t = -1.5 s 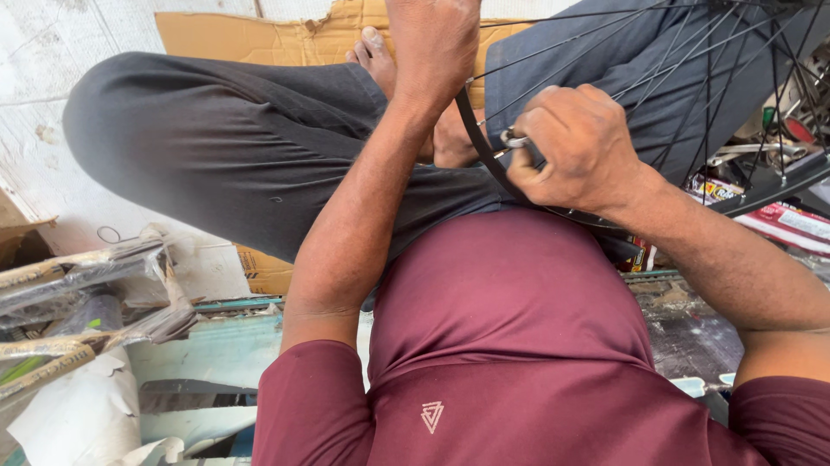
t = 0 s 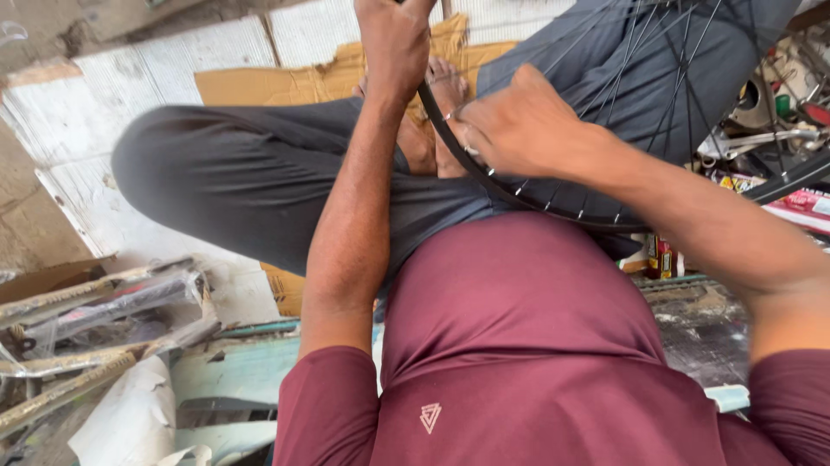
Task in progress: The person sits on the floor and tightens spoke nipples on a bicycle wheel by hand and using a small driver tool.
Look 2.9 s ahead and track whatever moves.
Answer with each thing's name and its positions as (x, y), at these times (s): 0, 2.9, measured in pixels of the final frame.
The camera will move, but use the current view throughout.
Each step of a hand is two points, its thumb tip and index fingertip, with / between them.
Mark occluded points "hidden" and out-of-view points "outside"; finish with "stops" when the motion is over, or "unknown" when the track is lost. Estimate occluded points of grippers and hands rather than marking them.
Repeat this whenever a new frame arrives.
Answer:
small metal spoke wrench: (460, 126) (491, 140)
right hand: (463, 140)/(462, 122) (497, 153)/(499, 134)

